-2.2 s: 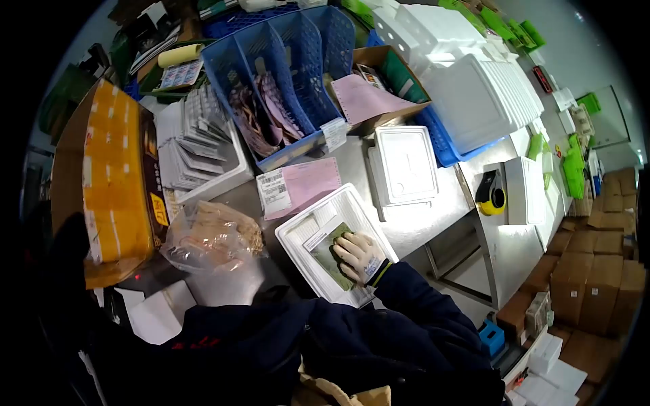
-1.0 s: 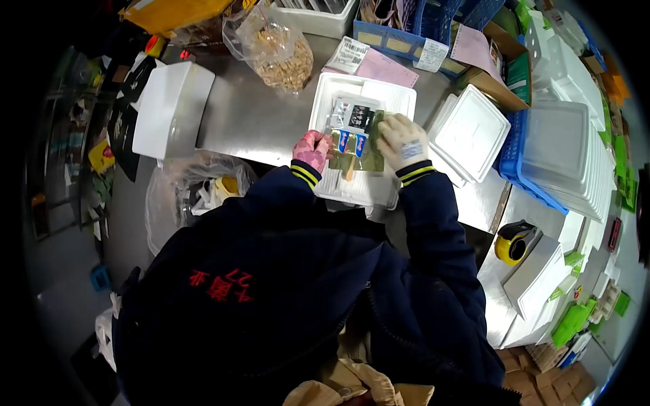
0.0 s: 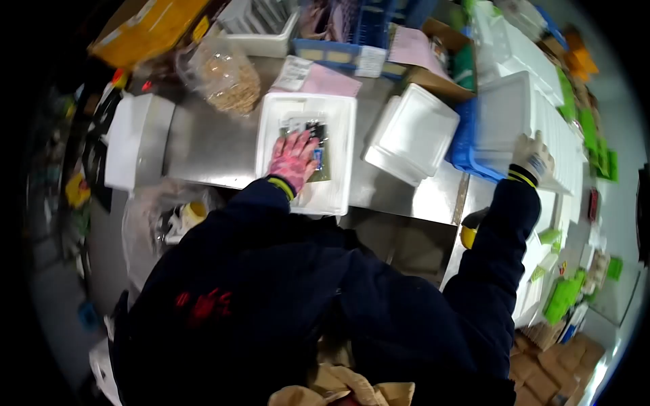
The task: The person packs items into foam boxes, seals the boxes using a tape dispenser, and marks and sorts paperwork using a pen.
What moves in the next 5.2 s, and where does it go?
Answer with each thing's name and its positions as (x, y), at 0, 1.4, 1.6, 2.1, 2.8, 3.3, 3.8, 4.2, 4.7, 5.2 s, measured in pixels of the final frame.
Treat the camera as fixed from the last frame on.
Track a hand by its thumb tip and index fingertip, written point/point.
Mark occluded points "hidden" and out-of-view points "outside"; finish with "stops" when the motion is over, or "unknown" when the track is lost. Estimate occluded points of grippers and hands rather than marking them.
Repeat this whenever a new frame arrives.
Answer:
white foam box: (307, 152) (307, 152) (307, 152) (307, 152) (307, 152) (307, 152) (307, 152) (307, 152) (272, 165) (269, 161)
white foam lid: (505, 117) (305, 152) (303, 154) (304, 162) (293, 157) (288, 170) (287, 170) (285, 168) (270, 156) (270, 153)
yellow tape dispenser: (471, 231) (471, 231) (471, 231) (471, 231) (488, 227) (411, 196) (369, 148) (364, 167) (348, 143) (337, 233)
left hand: (314, 163)/(314, 140) (330, 99)/(320, 88) (347, 91)/(335, 82) (359, 94)/(347, 94) (354, 89)/(343, 90) (357, 105)/(344, 105) (354, 102)/(359, 91) (358, 103)/(360, 95) (328, 147)/(331, 129) (310, 193)/(306, 178)
right hand: (520, 134)/(538, 132) (343, 210)/(359, 190) (341, 193)/(359, 179) (344, 185)/(357, 177) (477, 220)/(490, 233) (443, 204)/(438, 197) (406, 138)/(397, 136) (402, 159)/(392, 155) (380, 132)/(371, 130) (374, 230)/(356, 221)

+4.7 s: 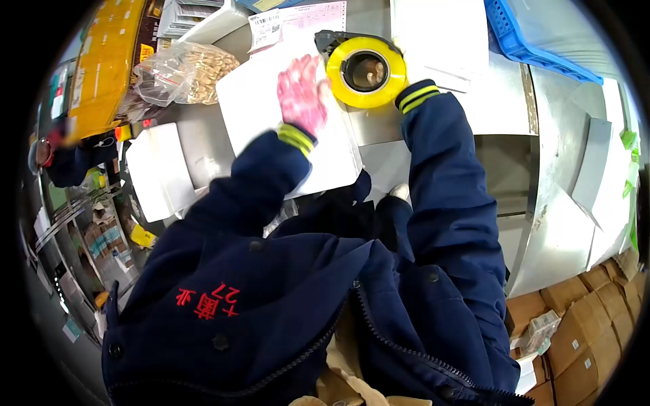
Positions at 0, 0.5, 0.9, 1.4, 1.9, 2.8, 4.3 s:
white foam box: (284, 130) (297, 136) (311, 143) (296, 138) (304, 129) (328, 140) (306, 152)
white foam lid: (282, 122) (292, 125) (301, 128) (293, 127) (302, 121) (314, 121) (298, 136)
yellow tape dispenser: (364, 69) (404, 188) (382, 225) (373, 225) (408, 132) (379, 225) (397, 214)
left hand: (331, 82)/(322, 59) (338, 144)/(327, 128) (344, 125)/(335, 108) (306, 42)/(305, 35) (258, 93)/(244, 81) (375, 112)/(365, 81) (316, 100)/(317, 70)
right hand: (393, 39)/(381, 43) (436, 165)/(410, 159) (421, 211)/(391, 197) (416, 214)/(385, 204) (439, 103)/(416, 96) (410, 216)/(386, 198) (429, 189)/(400, 178)

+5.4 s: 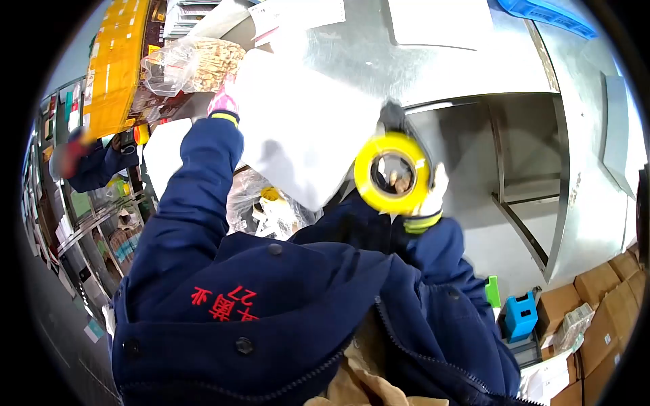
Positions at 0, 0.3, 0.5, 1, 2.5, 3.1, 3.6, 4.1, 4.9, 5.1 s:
white foam box: (303, 132) (281, 112) (281, 100) (294, 106) (277, 114) (308, 95) (257, 134) (151, 191) (131, 206) (144, 189)
white foam lid: (303, 124) (281, 103) (281, 92) (295, 98) (267, 113) (297, 98) (243, 141) (148, 194) (122, 212) (134, 194)
yellow tape dispenser: (392, 167) (374, 54) (398, 111) (375, 208) (589, 105) stops
left hand: (240, 67)/(235, 74) (338, 71)/(325, 46) (335, 56)/(328, 33) (345, 75)/(359, 62) (338, 134)/(328, 94) (273, 138)/(290, 134) (222, 186)/(236, 175) (159, 248)/(163, 228) (137, 222)/(123, 225) (150, 193)/(136, 190)
right hand: (441, 157)/(412, 149) (401, 24)/(385, 28) (430, 85)/(406, 85) (377, 213)/(369, 189) (307, 25)/(307, 20) (336, 69)/(341, 73) (282, 90)/(287, 91) (126, 152)/(137, 154) (155, 127)/(157, 120) (194, 120)/(198, 113)

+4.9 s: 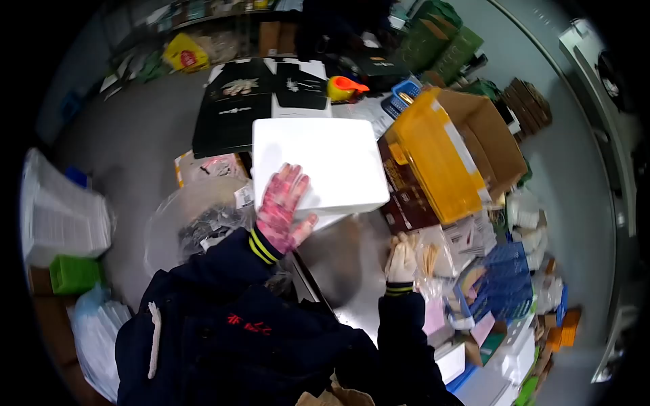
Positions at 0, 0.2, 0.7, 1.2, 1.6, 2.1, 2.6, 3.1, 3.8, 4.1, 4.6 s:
white foam box with liner: hidden hidden outside outside outside outside outside outside outside (392, 355) (416, 357)
left hand: (307, 216)/(306, 178) (331, 225)/(339, 196) (371, 371)/(389, 361) outside outside outside outside outside (348, 405)/(357, 395) (353, 360)/(358, 348) (384, 341)/(391, 326)
right hand: (398, 247)/(399, 236) (394, 301)/(394, 292) (376, 399)/(369, 393) outside outside outside outside outside outside (407, 376)/(400, 368) (429, 370)/(439, 363)

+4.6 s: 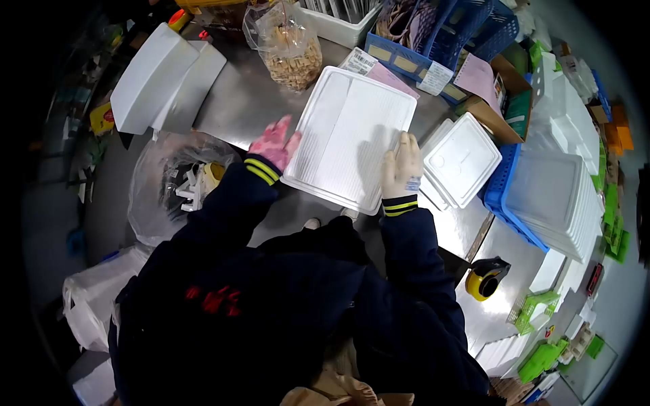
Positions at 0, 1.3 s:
white foam box with liner: (350, 139) (343, 122)
left hand: (300, 145)/(295, 122) (356, 1)/(336, 4)
right hand: (392, 152)/(405, 135) (374, 139)/(388, 117)

